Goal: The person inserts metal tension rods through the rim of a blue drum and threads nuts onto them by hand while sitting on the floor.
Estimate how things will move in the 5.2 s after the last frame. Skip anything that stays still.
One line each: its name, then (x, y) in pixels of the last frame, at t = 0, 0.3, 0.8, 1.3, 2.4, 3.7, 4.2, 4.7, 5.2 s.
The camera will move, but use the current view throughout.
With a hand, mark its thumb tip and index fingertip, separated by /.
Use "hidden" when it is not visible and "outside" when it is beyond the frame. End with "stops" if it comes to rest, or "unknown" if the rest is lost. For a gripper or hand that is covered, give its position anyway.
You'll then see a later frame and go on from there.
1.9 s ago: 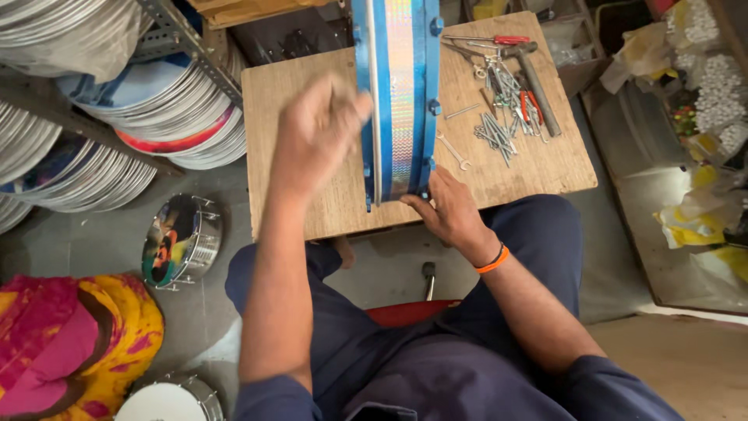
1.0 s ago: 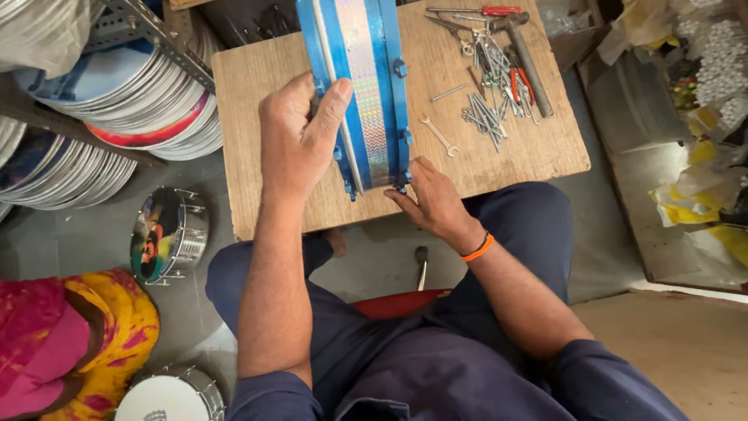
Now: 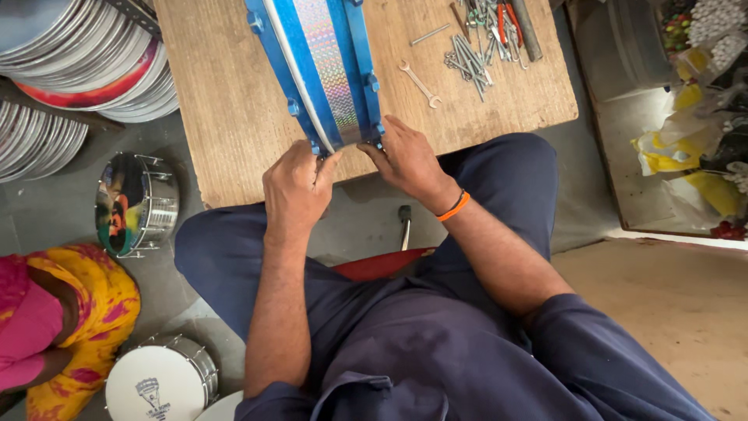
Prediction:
blue drum with holographic stripe: (318, 64) (316, 63) (309, 63) (281, 32) outside outside stops
metal tension rod: hidden hidden hidden hidden (334, 176) outside outside outside outside
left hand: (338, 153)/(319, 154) (340, 159)/(319, 150) (336, 158)/(324, 152) (334, 168)/(318, 162) (328, 188)/(306, 165) outside outside outside outside
right hand: (361, 149)/(366, 124) (360, 147)/(367, 125) (360, 149)/(370, 132) (454, 36)/(472, 33) (372, 177)/(368, 158) (341, 99)/(360, 21) (342, 101)/(361, 23) stops

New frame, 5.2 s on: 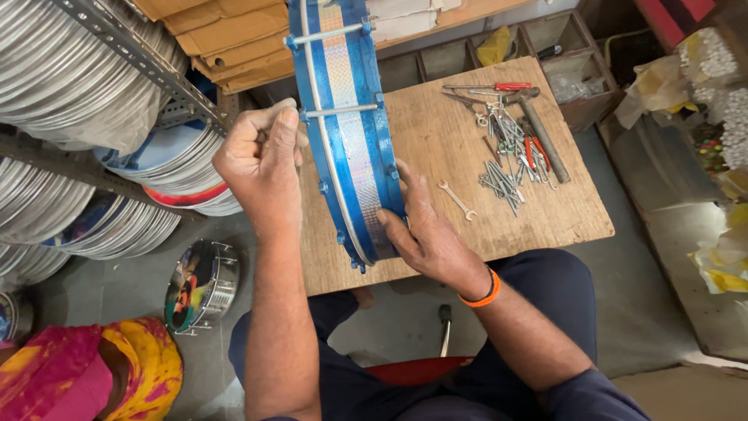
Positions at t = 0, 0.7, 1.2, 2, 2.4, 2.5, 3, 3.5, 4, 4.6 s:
blue drum with holographic stripe: (347, 129) (343, 122) (339, 122) (333, 154) (337, 144) (336, 139) (338, 125) (387, 161) (350, 136) (342, 154)
metal tension rod: (341, 110) (341, 105) (338, 105) (321, 177) (332, 175) (336, 174) (328, 185) (329, 168) (359, 165) (360, 172)
small metal nut: hidden hidden hidden hidden hidden hidden hidden hidden (457, 163) (416, 162)
left hand: (291, 110)/(292, 110) (301, 133)/(290, 106) (325, 135)/(287, 107) (323, 204)/(278, 179) (328, 203)/(287, 175) (331, 202)/(291, 176) (341, 206)/(301, 183) (396, 180)/(363, 157) (350, 198)/(311, 168) (355, 202)/(309, 173)
right hand: (383, 217)/(399, 160) (379, 214)/(396, 156) (370, 209)/(390, 149) (479, 147)/(478, 145) (481, 151)/(481, 152) (480, 153)/(481, 153) (477, 169)/(465, 149) (459, 183)/(453, 176) (461, 168)/(458, 154) (417, 175)/(429, 150)

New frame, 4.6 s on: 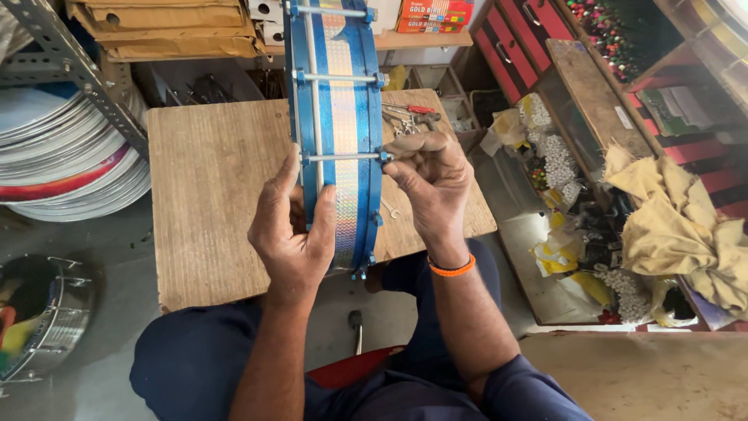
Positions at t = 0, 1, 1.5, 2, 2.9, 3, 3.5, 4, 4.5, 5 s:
blue drum with holographic stripe: (337, 134) (335, 136) (334, 141) (333, 137) (333, 141) (332, 139) (329, 141) (330, 134) (330, 139) (335, 156)
metal tension rod: (344, 157) (345, 155) (346, 158) (344, 155) (343, 158) (344, 156) (341, 157) (339, 146) (343, 129) (350, 116)
left hand: (331, 187)/(292, 151) (330, 188)/(290, 148) (328, 189)/(287, 149) (327, 188)/(287, 148) (326, 189)/(286, 150) (326, 189)/(286, 151) (324, 188)/(283, 149) (320, 188)/(277, 135) (325, 180)/(278, 118) (335, 181)/(278, 118)
right hand: (387, 167)/(402, 145) (390, 162)/(395, 148) (393, 149)/(393, 151) (411, 165)/(391, 143) (383, 166)/(397, 147) (385, 164)/(395, 145) (383, 163)/(389, 153) (369, 155)/(387, 141) (382, 138)/(393, 153) (374, 124)/(392, 123)

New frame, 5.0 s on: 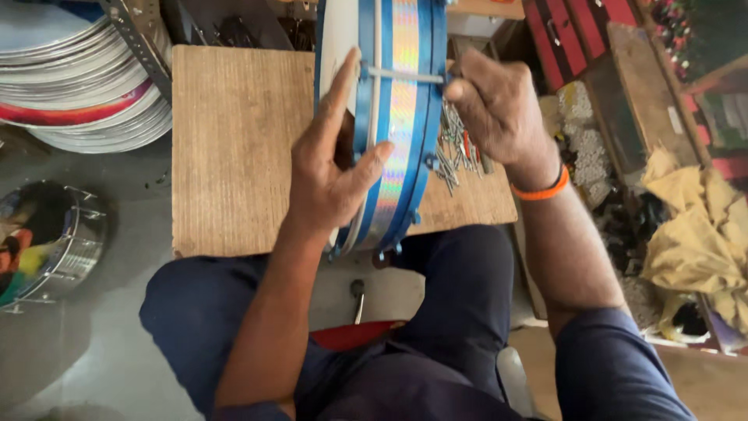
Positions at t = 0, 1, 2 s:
blue drum with holographic stripe: (386, 117) (343, 121) (348, 114)
metal tension rod: (407, 76) (339, 64) (349, 48)
metal tension rod: hidden (443, 166) (312, 227)
left hand: (390, 141)/(341, 62) (364, 219)/(340, 218) (331, 222)/(317, 222)
right hand: (442, 85)/(457, 88) (443, 153)/(446, 151) (454, 124)/(453, 125)

